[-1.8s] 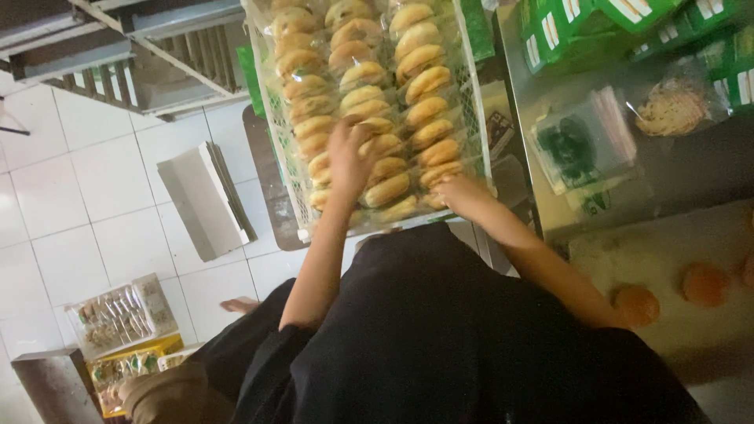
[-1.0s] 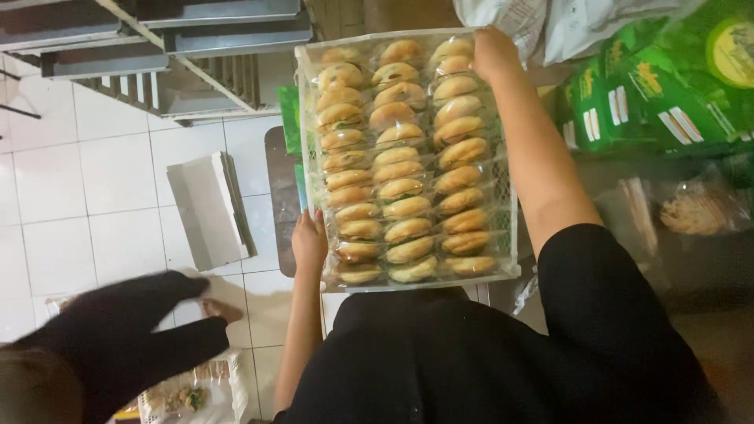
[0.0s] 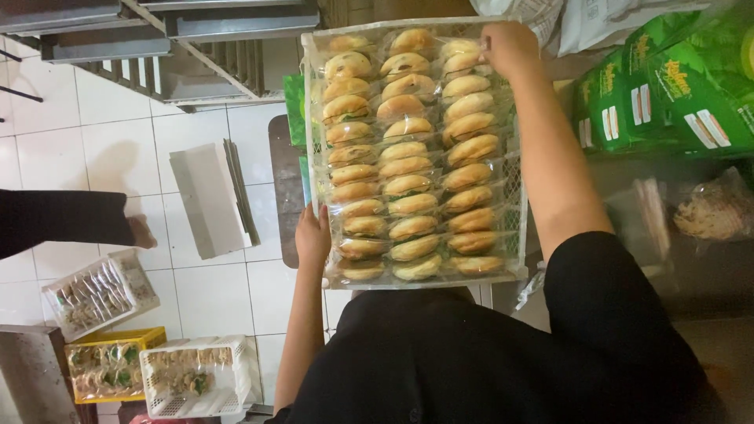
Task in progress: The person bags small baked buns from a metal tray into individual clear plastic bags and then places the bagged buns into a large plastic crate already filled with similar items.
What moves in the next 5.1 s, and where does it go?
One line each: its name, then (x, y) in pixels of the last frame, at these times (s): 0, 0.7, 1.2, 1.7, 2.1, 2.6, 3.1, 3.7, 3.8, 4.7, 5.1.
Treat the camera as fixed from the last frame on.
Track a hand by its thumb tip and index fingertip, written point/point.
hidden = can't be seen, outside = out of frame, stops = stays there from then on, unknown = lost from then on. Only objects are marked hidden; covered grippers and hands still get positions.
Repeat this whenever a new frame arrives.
right hand: (483, 55)/(487, 44) (476, 52)/(471, 27) (468, 96)/(463, 63) (470, 139)/(462, 117) (474, 160)/(465, 146) (478, 208)/(473, 192) (472, 249)/(464, 230) (477, 223)/(472, 208) (483, 172)/(476, 160) (472, 68)/(467, 56) (471, 89)/(469, 72)

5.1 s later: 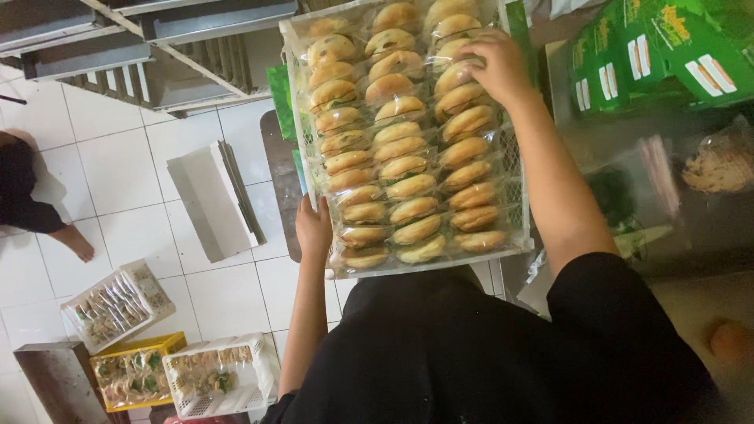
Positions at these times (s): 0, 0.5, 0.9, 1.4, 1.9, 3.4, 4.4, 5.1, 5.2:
bun in clear wrapper: (479, 240) (477, 237) (473, 235) (474, 232) (470, 227) (473, 230) (468, 211) (462, 221) (462, 224)
left hand: (323, 198)/(316, 192) (322, 195)/(311, 190) (321, 195)/(312, 194) (323, 200)/(317, 199) (321, 202)/(315, 200) (461, 252)/(469, 231) (468, 248)/(464, 235) (525, 268)/(528, 253) (576, 295)/(588, 283)
right hand: (464, 67)/(460, 50) (466, 121)/(465, 95) (472, 147)/(469, 131) (474, 180)/(468, 156) (477, 231)/(472, 209) (482, 272)/(489, 275) (458, 251)/(473, 252) (657, 362)/(656, 350) (678, 380)/(681, 365)

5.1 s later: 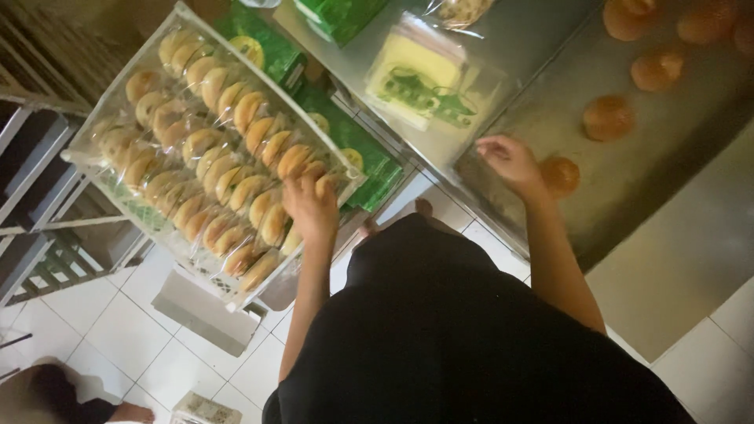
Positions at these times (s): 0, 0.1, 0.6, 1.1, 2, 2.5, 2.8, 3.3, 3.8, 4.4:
round golden bun with pale topping: (630, 15) (630, 15) (630, 15) (630, 15) (648, 8) (609, 53) (533, 144) (558, 133) (513, 147) (505, 158)
clear plastic bag with green logo: (438, 104) (438, 104) (440, 100) (426, 120) (435, 147) (427, 138) (422, 132) (432, 125) (425, 132) (439, 136)
bun in clear wrapper: (326, 186) (322, 190) (311, 195) stops
left hand: (329, 187)/(317, 175) (370, 169)/(365, 154) (435, 103)/(414, 86) (421, 114)/(412, 115) (419, 138)/(401, 137) (428, 134)/(416, 137) (422, 127)/(412, 120) (423, 149)/(423, 145) (426, 165)/(428, 156) (447, 167)/(453, 145)
right hand: (480, 152)/(476, 145) (513, 148)/(507, 136) (584, 186)/(596, 172) (625, 113)/(619, 112) (625, 12)/(618, 16) (603, 56)/(581, 56) (547, 138)/(530, 134) (585, 105)/(528, 92) (547, 105)/(496, 101) (527, 111)/(495, 112)

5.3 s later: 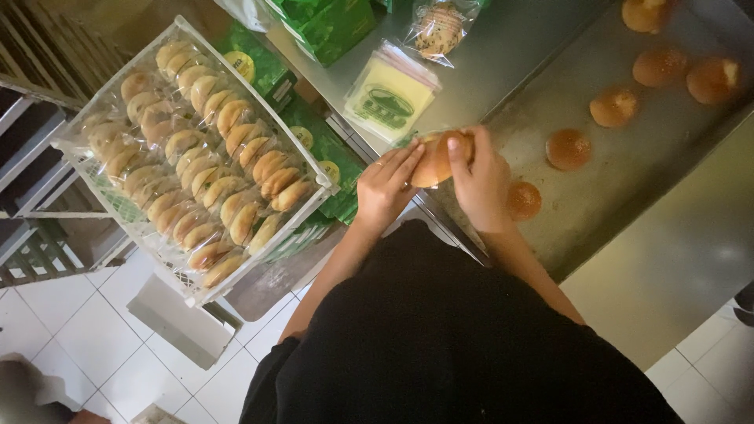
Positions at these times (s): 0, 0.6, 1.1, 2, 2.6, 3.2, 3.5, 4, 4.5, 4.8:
round golden bun with pale topping: (437, 159) (416, 153) (412, 158) (404, 162) (397, 171) (399, 196) (404, 199) (401, 185) (384, 179) (367, 188)
clear plastic bag with green logo: (424, 157) (416, 153) (412, 157) (405, 157) (400, 164) (398, 190) (402, 193) (402, 177) (385, 173) (366, 182)
left hand: (420, 175)/(421, 145) (400, 153)/(386, 129) (382, 150)/(395, 144) (363, 152)/(378, 165) (362, 146)/(366, 129) (384, 153)/(384, 138) (390, 154)/(389, 145) (360, 151)/(372, 138) (327, 148)/(342, 132) (305, 156)/(324, 144)
right hand: (454, 140)/(460, 137) (444, 135)/(442, 126) (441, 135)/(440, 132) (454, 137)/(447, 137) (450, 122)/(447, 114) (389, 145)/(388, 133) (390, 142)/(401, 138) (550, 71)/(549, 74) (423, 142)/(420, 134) (404, 143)/(392, 148)

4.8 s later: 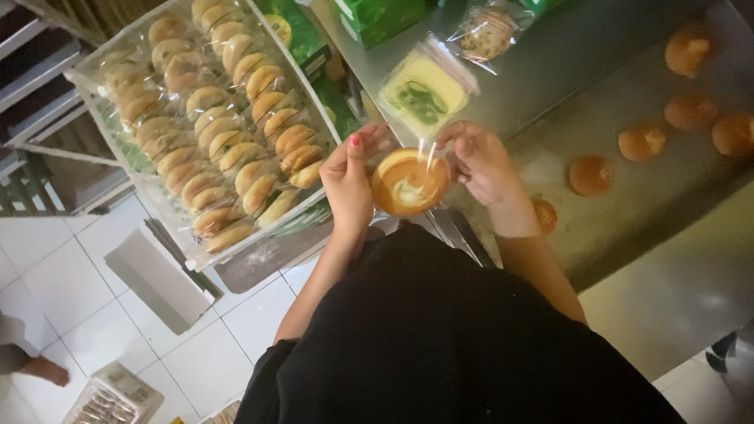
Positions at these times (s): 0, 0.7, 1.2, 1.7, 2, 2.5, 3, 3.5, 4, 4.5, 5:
round golden bun with pale topping: (410, 181) (340, 191) (262, 181) (190, 176) (182, 162) (239, 152) (322, 110) (332, 149) (334, 170) (330, 175) (335, 170)
clear plastic bag with green logo: (410, 175) (339, 187) (263, 178) (191, 171) (184, 159) (242, 149) (323, 107) (332, 149) (334, 170) (330, 175) (335, 170)
bun in clear wrapper: (307, 174) (307, 174) (307, 174) (307, 174) (307, 174) (307, 174) (315, 169) (322, 165) (328, 161) stops
left hand: (354, 137)/(373, 128) (287, 170)/(280, 164) (217, 202)/(217, 188) (142, 196)/(144, 196) (134, 191)/(142, 176) (209, 155)/(214, 144) (319, 170)/(317, 153) (327, 180)/(312, 152) (320, 172)/(317, 157) (317, 169)/(315, 152) (311, 167)/(308, 165)
right hand: (458, 143)/(441, 145) (389, 143)/(387, 137) (345, 132)/(347, 140) (283, 109)/(284, 122) (272, 106)/(267, 109) (302, 102)/(296, 81) (338, 112)/(331, 114) (357, 165)/(346, 142) (358, 158)/(342, 163) (341, 175)/(342, 172) (348, 164)/(345, 162)

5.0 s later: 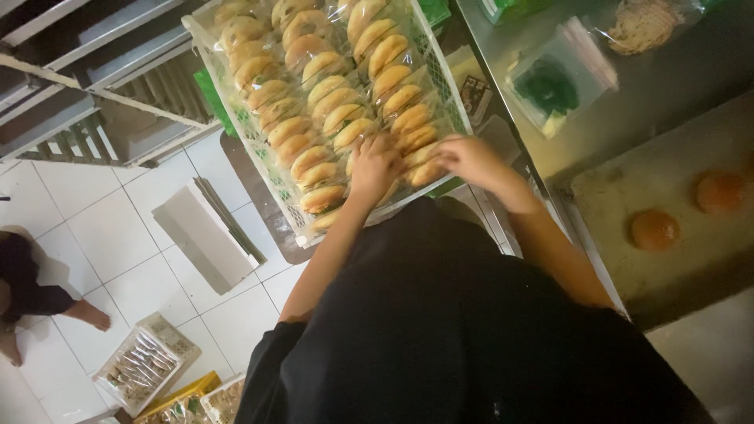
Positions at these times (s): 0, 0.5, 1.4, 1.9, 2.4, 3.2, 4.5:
white plastic crate of bagged buns: (332, 100) (332, 100) (313, 99) (317, 96) (312, 97) (311, 91) (301, 74)
round golden bun with pale topping: (428, 171) (433, 166) (423, 161) (422, 161) (413, 165) stops
clear plastic bag with green logo: (428, 171) (433, 166) (423, 161) (422, 161) (413, 165) stops
bun in clear wrapper: (421, 155) (426, 152) (415, 147) (414, 146) (405, 149) stops
left hand: (400, 162)/(396, 159) (400, 171)/(401, 162) (278, 189)/(269, 183) (284, 184)/(271, 178) stops
right hand: (438, 165)/(434, 162) (588, 154)/(628, 130) (417, 113)/(444, 96) (419, 102)/(420, 111) (407, 68)/(429, 59) (390, 37)/(388, 47) outside

